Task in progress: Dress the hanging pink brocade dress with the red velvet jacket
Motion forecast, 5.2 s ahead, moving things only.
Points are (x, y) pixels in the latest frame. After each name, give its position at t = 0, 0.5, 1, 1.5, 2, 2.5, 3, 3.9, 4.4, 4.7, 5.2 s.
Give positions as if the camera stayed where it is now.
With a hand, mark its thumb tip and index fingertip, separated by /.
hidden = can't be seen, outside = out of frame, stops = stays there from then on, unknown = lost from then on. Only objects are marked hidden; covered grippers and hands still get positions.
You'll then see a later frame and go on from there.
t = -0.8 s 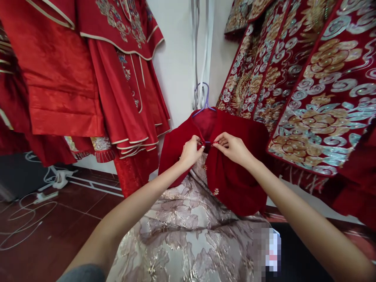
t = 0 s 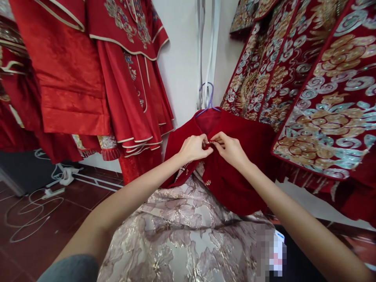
red velvet jacket: (226, 162) (226, 161) (226, 160) (225, 150) (226, 152) (223, 156) stops
left hand: (209, 148)/(208, 145) (211, 145)/(208, 143) (210, 145)/(208, 145) (212, 153)/(206, 149) (206, 161)/(209, 160) (190, 160)/(194, 169) (192, 162)/(184, 155) (189, 161)/(187, 154) (188, 160)/(188, 154) stops
right hand: (215, 143)/(212, 142) (213, 143)/(216, 134) (212, 144)/(215, 134) (212, 167)/(216, 155) (233, 170)/(233, 166) (213, 172)/(212, 165) (205, 170)/(207, 162) (196, 162)/(197, 157) (193, 160)/(192, 155) (193, 155)/(193, 154) (192, 154)/(192, 155)

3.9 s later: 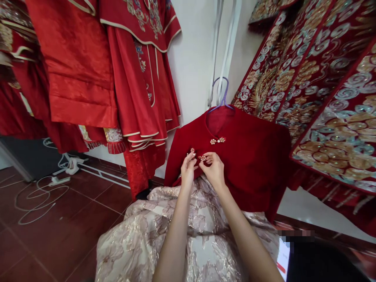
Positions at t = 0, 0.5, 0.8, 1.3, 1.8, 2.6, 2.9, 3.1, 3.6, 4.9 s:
left hand: (195, 159)/(194, 152) (195, 158)/(195, 152) (197, 155)/(195, 152) (197, 156)/(197, 153) (192, 174)/(193, 171) (203, 183)/(196, 174) (200, 180)/(196, 173) (199, 179)/(197, 172) (197, 176)/(197, 173) (187, 167)/(187, 163)
right hand: (203, 161)/(204, 155) (200, 158)/(199, 153) (201, 153)/(200, 153) (200, 152)/(199, 153) (227, 185)/(223, 182) (208, 181)/(210, 181) (201, 174)/(202, 173) (203, 174)/(202, 173) (203, 174)/(202, 172) (216, 170)/(212, 167)

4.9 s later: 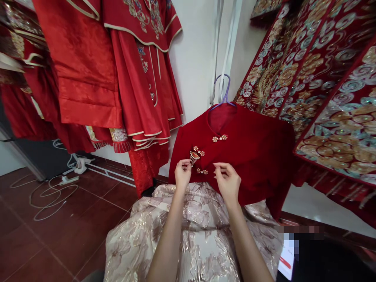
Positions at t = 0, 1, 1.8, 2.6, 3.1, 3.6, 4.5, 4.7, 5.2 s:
red velvet jacket: (233, 154) (233, 155) (234, 154) (239, 151) (250, 146) (245, 142) (242, 150) (243, 140) (234, 127)
left hand: (190, 165)/(190, 161) (205, 173)/(204, 172) (206, 166)/(207, 167) (203, 151)/(203, 153) (224, 138)/(225, 134) (222, 140)/(223, 139) (205, 144)/(201, 145) (189, 138)/(186, 137) (184, 125)/(181, 114)
right hand: (219, 168)/(215, 165) (211, 175)/(209, 171) (209, 175)/(212, 172) (216, 172)/(220, 172) (227, 171)/(239, 180) (222, 171)/(236, 180) (212, 135)/(217, 126) (219, 141)/(237, 129) (260, 129)/(281, 119)

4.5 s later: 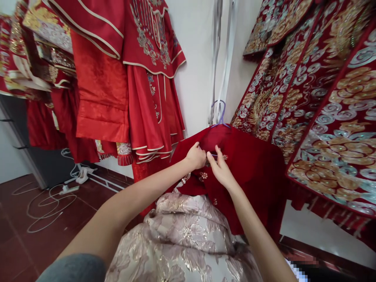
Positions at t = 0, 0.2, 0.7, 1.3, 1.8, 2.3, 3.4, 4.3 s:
red velvet jacket: (235, 171) (236, 162) (228, 149) (220, 151) (181, 181) stops
pink brocade dress: (188, 241) (188, 241) (188, 241) (188, 241) (205, 217) (208, 217) (199, 219) (207, 229)
left hand: (204, 161)/(201, 162) (189, 154)/(187, 153) (185, 142)/(182, 132) (176, 158)/(183, 144) (199, 144)/(192, 142) (187, 141)/(186, 143) (192, 153)/(191, 155) (198, 156)/(193, 158)
right hand: (209, 154)/(215, 145) (217, 159)/(235, 148) (255, 150)/(275, 141) unknown

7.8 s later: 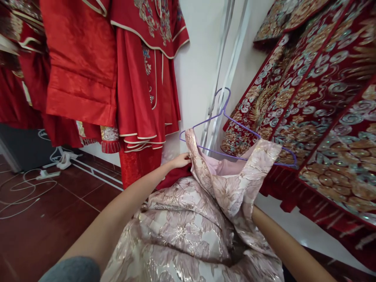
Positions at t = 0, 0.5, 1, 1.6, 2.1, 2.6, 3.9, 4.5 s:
red velvet jacket: (175, 177) (175, 171) (175, 171) (172, 166) (169, 168) (179, 164) hidden (178, 157)
left hand: (193, 161)/(195, 159) (190, 152)/(189, 152) (192, 153)/(192, 151) (182, 150)/(180, 150) (175, 156)/(173, 153) (177, 154)/(173, 152) unknown

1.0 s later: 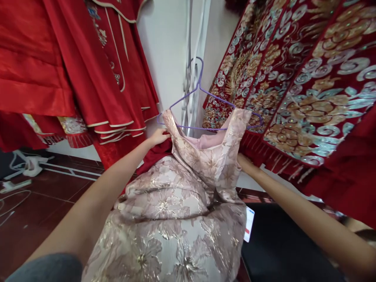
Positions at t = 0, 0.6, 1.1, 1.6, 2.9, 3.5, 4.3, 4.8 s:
red velvet jacket: (157, 155) (153, 151) (150, 153) (159, 147) hidden (159, 141) (191, 120) (208, 123)
left hand: (173, 135)/(173, 134) (163, 134)/(161, 134) (157, 141)/(154, 139) (158, 139)/(153, 138) unknown
right hand: (228, 164)/(230, 162) (237, 158)/(236, 158) (227, 154)/(224, 152) (246, 128)/(243, 131) unknown

